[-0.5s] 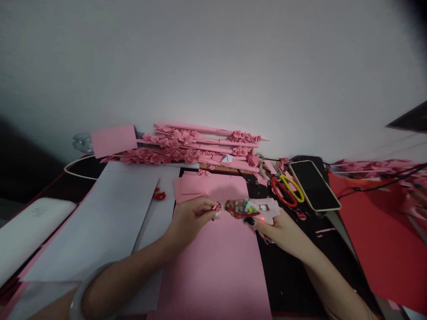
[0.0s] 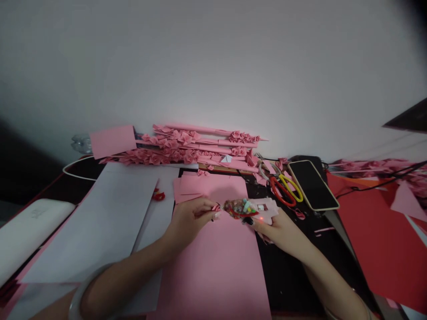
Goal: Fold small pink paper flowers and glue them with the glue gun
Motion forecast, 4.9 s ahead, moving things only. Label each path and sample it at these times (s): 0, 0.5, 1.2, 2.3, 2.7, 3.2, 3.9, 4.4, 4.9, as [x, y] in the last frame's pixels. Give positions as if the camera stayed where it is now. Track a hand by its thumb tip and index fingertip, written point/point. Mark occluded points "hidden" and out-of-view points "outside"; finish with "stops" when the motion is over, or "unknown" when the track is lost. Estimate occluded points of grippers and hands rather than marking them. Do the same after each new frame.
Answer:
pale pink glue gun: [254, 210] [254, 210] [248, 202] [252, 207] [255, 199] [261, 201] stops
small pink paper flower: [216, 208] [216, 207] [213, 203] [214, 204] [218, 208] [224, 221] stops
left hand: [218, 215]/[219, 214] [220, 214]/[219, 214] [217, 205]/[215, 205] [219, 207]/[217, 207] [221, 211]/[219, 211] [226, 225]/[228, 224] [226, 221]/[225, 221] [225, 221]/[226, 222] [226, 225]/[228, 224]
right hand: [248, 219]/[248, 224] [249, 220]/[247, 223] [257, 214]/[251, 200] [266, 216]/[262, 208] [268, 209]/[266, 198] [242, 229]/[236, 218] [246, 227]/[236, 220] [249, 224]/[238, 219] [242, 226]/[233, 223]

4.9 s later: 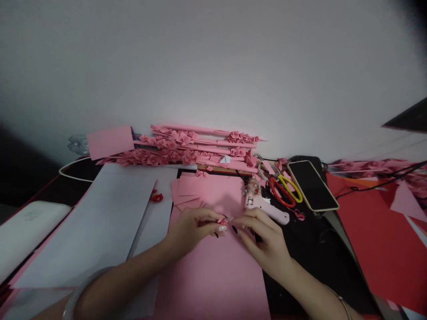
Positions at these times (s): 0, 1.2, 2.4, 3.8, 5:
left hand: [225, 227]/[226, 226] [224, 230]/[228, 230] [223, 217]/[223, 219] [226, 231]/[231, 231] [224, 231]/[230, 230]
right hand: [240, 228]/[231, 224] [236, 231]/[230, 230] [243, 230]/[237, 211] [235, 231]/[231, 234] [233, 231]/[231, 231]

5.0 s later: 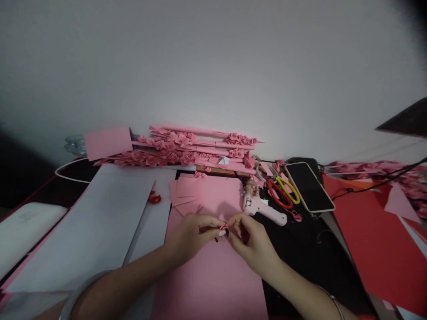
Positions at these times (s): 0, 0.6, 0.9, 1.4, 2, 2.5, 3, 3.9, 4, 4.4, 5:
left hand: [223, 232]/[229, 231] [223, 232]/[229, 231] [223, 232]/[228, 232] [223, 232]/[227, 233] [223, 220]/[225, 236] [222, 220]/[225, 232] [225, 235]/[228, 228] [225, 232]/[228, 231] [227, 231]/[228, 231] [229, 232]/[226, 230] [230, 233]/[226, 232]

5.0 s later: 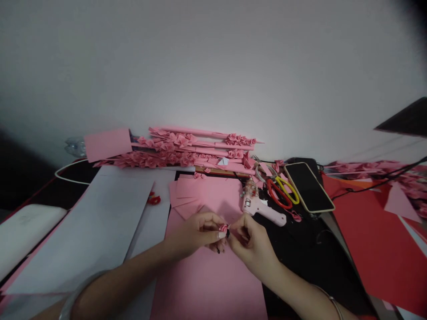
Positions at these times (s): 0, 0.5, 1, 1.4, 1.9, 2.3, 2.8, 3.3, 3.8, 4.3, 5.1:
small pink paper flower: [223, 228] [223, 229] [223, 230] [224, 229] [224, 230] [224, 229] [223, 226] [221, 225] [220, 221] stops
left hand: [229, 234]/[225, 233] [230, 234]/[225, 233] [231, 234]/[226, 234] [229, 235]/[226, 232] [231, 233]/[226, 233] [230, 233]/[225, 233] [228, 232]/[225, 231] [226, 229]/[224, 230] [224, 224]/[222, 229] stops
right hand: [233, 235]/[235, 238] [232, 235]/[235, 238] [232, 234]/[236, 239] [232, 233]/[237, 237] [231, 234]/[236, 238] [232, 234]/[236, 238] [231, 232]/[232, 234] [234, 230]/[231, 233] [238, 221]/[235, 227] [241, 220]/[233, 224] [243, 219]/[232, 216]

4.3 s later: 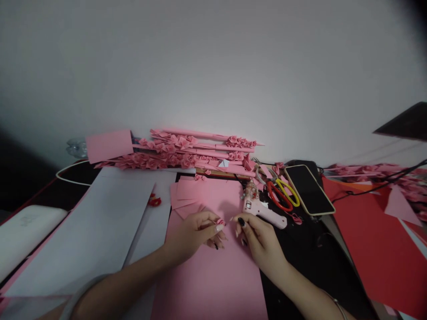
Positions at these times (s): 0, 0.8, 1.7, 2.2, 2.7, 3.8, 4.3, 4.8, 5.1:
small pink paper flower: [220, 222] [220, 223] [221, 224] [222, 229] [222, 233] [223, 236] [220, 230] stops
left hand: [224, 224]/[221, 232] [224, 224]/[221, 231] [225, 228]/[221, 230] [226, 234]/[222, 239] [226, 239]/[224, 239] [224, 240]/[223, 245] [219, 232]/[220, 236] [216, 225]/[218, 230] [217, 229]/[220, 231]
right hand: [242, 221]/[233, 226] [244, 220]/[233, 218] [245, 220]/[248, 234] [243, 221]/[241, 235] [240, 226]/[232, 224] [229, 231]/[232, 239] [223, 224]/[230, 231] [222, 218]/[228, 224] [223, 220]/[229, 227]

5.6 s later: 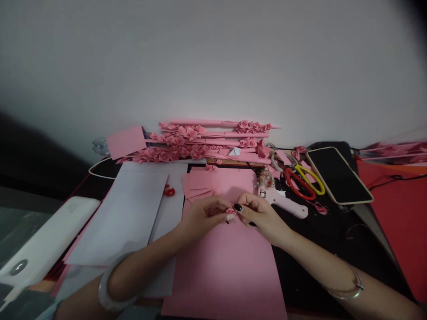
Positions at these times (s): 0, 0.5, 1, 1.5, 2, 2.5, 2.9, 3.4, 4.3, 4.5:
small pink paper flower: [230, 212] [231, 218] [231, 218] [232, 220] [231, 214] [229, 217] [230, 218] [231, 219] [230, 214] [230, 215]
left hand: [234, 217]/[232, 213] [234, 224]/[229, 217] [233, 224]/[227, 219] [234, 227]/[230, 221] [235, 219]/[228, 212] [232, 224]/[228, 215] [234, 224]/[227, 215] [235, 224]/[227, 215] [235, 220]/[226, 212] [232, 221]/[226, 212]
right hand: [236, 205]/[242, 213] [233, 213]/[238, 218] [233, 211]/[241, 216] [232, 212]/[241, 219] [234, 209]/[241, 214] [230, 218]/[234, 215] [234, 214]/[239, 218] [233, 214]/[241, 217] [233, 207]/[241, 214] [231, 213]/[237, 213]

